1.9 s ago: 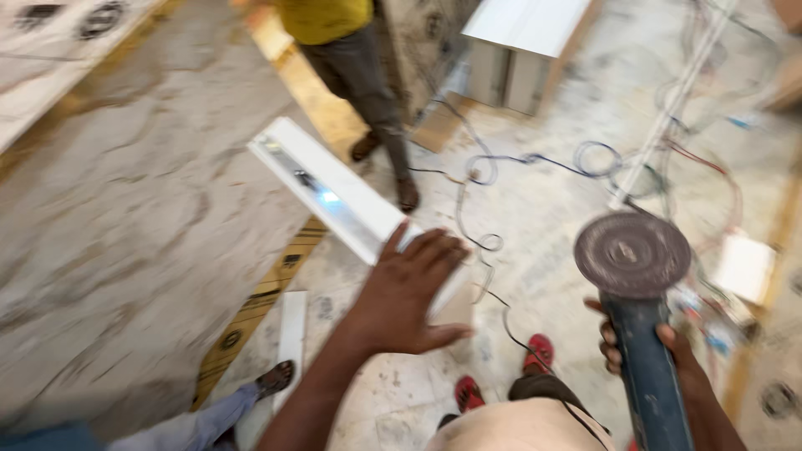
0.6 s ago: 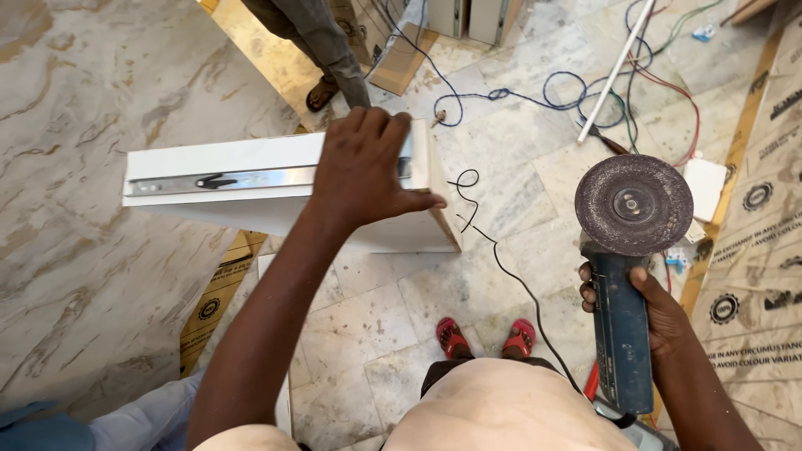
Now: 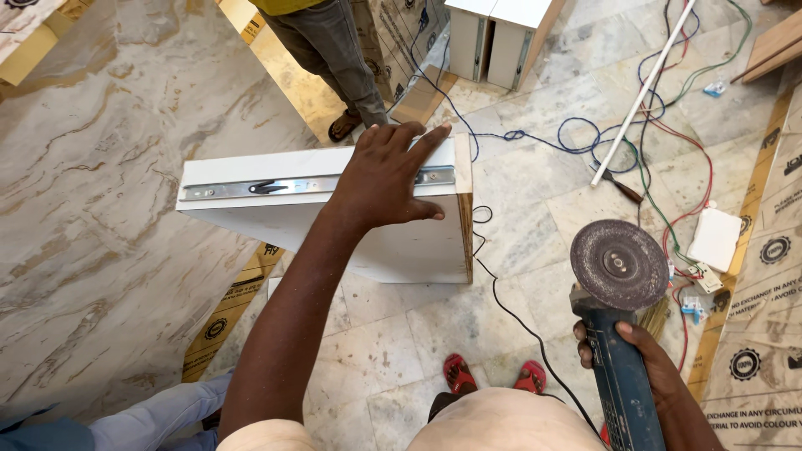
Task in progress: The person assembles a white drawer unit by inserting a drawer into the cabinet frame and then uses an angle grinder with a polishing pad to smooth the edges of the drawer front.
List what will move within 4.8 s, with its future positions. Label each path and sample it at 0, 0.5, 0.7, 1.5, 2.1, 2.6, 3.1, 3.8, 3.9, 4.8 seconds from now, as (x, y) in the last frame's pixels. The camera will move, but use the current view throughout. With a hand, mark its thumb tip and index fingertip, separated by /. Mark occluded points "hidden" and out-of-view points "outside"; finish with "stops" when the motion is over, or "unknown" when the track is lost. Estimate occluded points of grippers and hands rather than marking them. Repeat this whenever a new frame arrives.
blue angle grinder with sanding disc: (618, 326) (573, 319) (554, 317) (548, 261) (495, 289) (473, 296) (468, 288) hidden hidden (563, 337)
shallow white drawer with metal slides: (320, 210) (320, 209) (322, 203) (330, 181) (317, 158) (310, 161) (321, 161) (325, 168) (324, 166) (408, 183)
left hand: (441, 221)/(440, 129) (429, 192)/(410, 124) (426, 167)/(411, 111) (396, 176)/(408, 111) (343, 183)/(357, 128) (365, 176)/(352, 136) (372, 174)/(357, 135) (390, 175)/(390, 134) (387, 176)/(389, 132) (379, 220)/(446, 141)
right hand: (620, 325)/(584, 312) (581, 319)/(549, 314) (566, 318)/(536, 316) (556, 273)/(533, 263) (516, 298)/(509, 275) (509, 306)/(490, 284) (500, 277)/(494, 260) unknown

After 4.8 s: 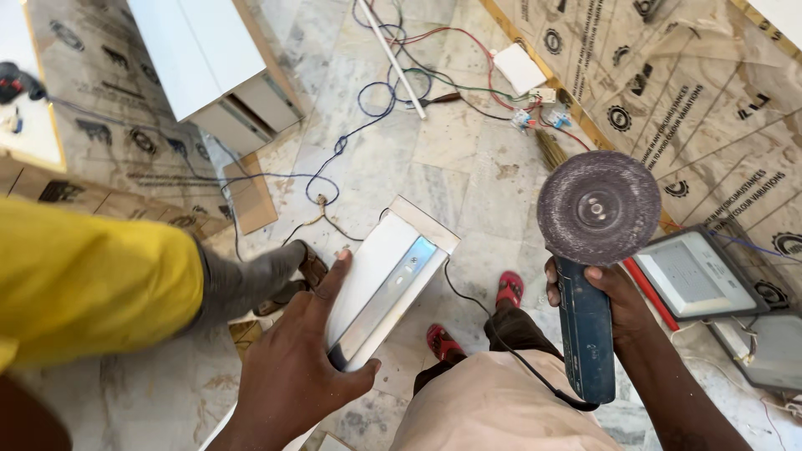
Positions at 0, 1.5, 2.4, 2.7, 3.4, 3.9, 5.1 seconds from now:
blue angle grinder with sanding disc: (589, 266) outside outside outside outside outside hidden
shallow white drawer with metal slides: (357, 313) outside outside outside outside outside (459, 190)
left hand: (374, 370)/(340, 246) outside outside outside outside outside (453, 217)/(403, 169)
right hand: (591, 270)/(559, 255) outside outside outside outside outside (503, 117)/(496, 133)

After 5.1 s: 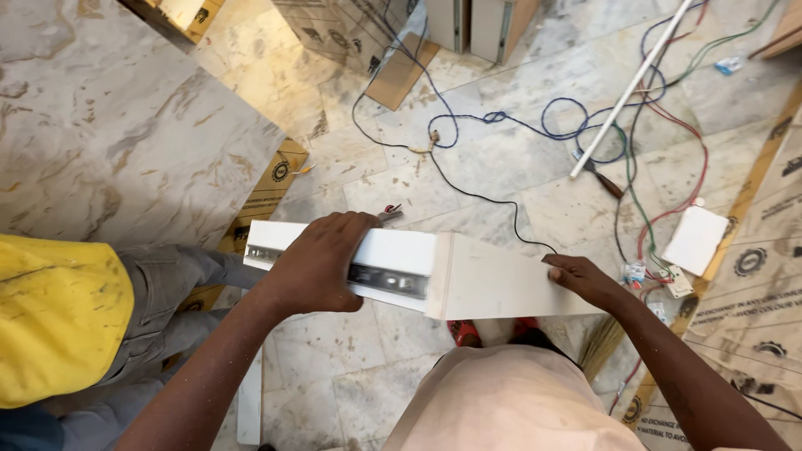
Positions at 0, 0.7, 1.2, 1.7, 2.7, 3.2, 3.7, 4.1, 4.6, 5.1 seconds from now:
shallow white drawer with metal slides: (432, 276) (408, 267) (395, 260) (410, 246) (409, 261) (465, 260) (452, 272) (452, 281) (442, 286) (429, 290)
left hand: (355, 298)/(376, 229) (291, 249)/(313, 193) (222, 259)/(249, 213) (359, 261)/(353, 247) (307, 295)/(296, 286) (404, 302)/(398, 293) (393, 310)/(381, 299) (397, 319)/(383, 311) (410, 323)/(394, 315) (455, 318)/(450, 299)
right hand: (553, 272)/(545, 270) (503, 262)/(510, 280) (439, 268)/(459, 278) (372, 263)/(403, 275) (444, 283)/(460, 267) (411, 299)/(428, 283) (552, 268)/(575, 255) (598, 266)/(616, 245) (604, 253)/(619, 221) (445, 305)/(449, 288)

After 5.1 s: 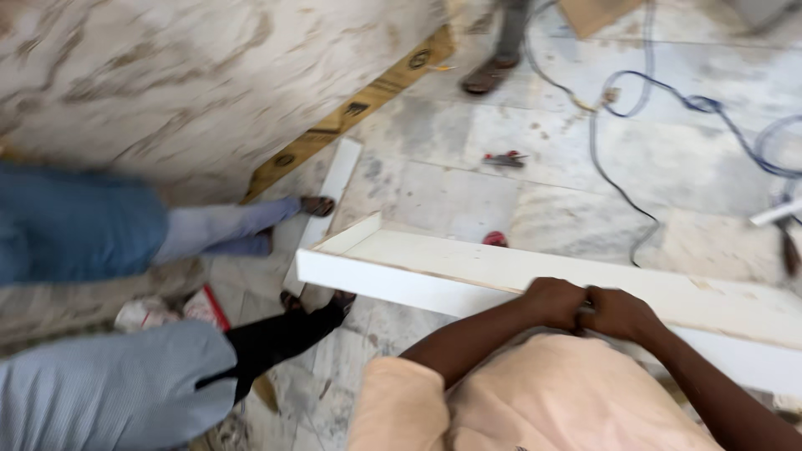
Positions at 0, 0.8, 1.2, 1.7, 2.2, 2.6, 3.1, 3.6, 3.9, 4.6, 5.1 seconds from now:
shallow white drawer with metal slides: (558, 288) (552, 295) (568, 286) (578, 278) (667, 256) outside outside outside outside outside outside
left hand: (574, 333)/(575, 308) (392, 261)/(384, 238) (373, 233)/(379, 221) (365, 212)/(376, 193) (585, 246)/(559, 232) (724, 172)/(675, 167) outside/(781, 85) outside outside outside outside
right hand: (573, 316)/(580, 297) (616, 330)/(630, 324) (620, 327)/(637, 327) (587, 294)/(603, 307) (617, 251)/(636, 264) (751, 182)/(765, 196) outside outside outside outside outside

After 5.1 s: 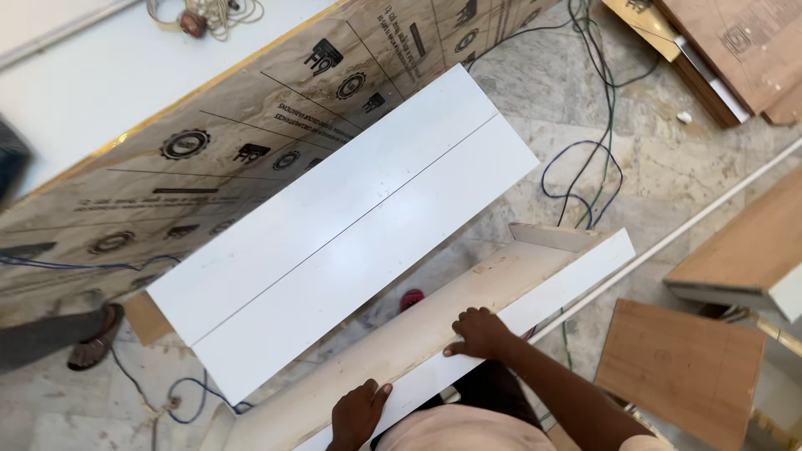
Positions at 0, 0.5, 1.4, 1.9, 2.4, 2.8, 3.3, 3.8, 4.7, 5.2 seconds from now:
shallow white drawer with metal slides: (432, 338) (443, 296) (410, 307) (399, 314) (400, 307) (426, 284) (411, 289) (409, 289) (416, 278) (433, 267)
left hand: (386, 386)/(371, 399) (413, 331)/(401, 343) (398, 296)/(393, 309) (399, 292)/(394, 302) (403, 283)/(396, 292) (404, 288)/(391, 286) (362, 329)/(349, 339) (338, 339)/(338, 343) (331, 328)/(337, 341) (329, 328)/(332, 347)
right hand: (446, 355)/(464, 337) (457, 301)/(475, 289) (457, 263)/(472, 258) unknown

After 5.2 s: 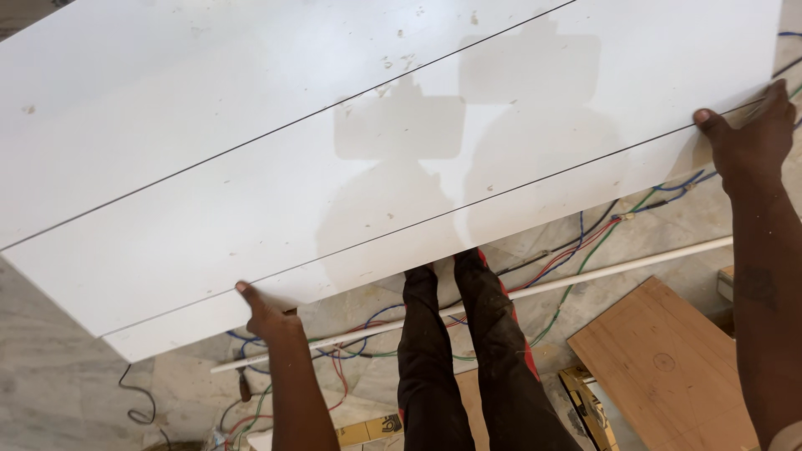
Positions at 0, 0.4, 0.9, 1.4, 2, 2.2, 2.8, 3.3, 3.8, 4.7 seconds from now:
shallow white drawer with metal slides: (439, 238) (380, 235) stops
deep drawer with wide white front: (251, 63) (251, 63) (251, 63) (251, 63) (251, 63) (251, 63) outside outside outside outside
left hand: (242, 283)/(252, 292) (397, 218)/(353, 189) (405, 187)/(368, 152) (408, 194)/(372, 155) (415, 198)/(379, 160) (404, 188)/(371, 147) outside outside outside (264, 131)/(245, 130)
right hand: (693, 122)/(766, 89) (470, 171)/(502, 123) (445, 147)/(471, 97) (447, 151)/(473, 101) (453, 158)/(482, 112) (446, 150)/(474, 101) (325, 93)/(333, 19) (309, 69)/outside (291, 40)/outside (420, 71)/(452, 27)

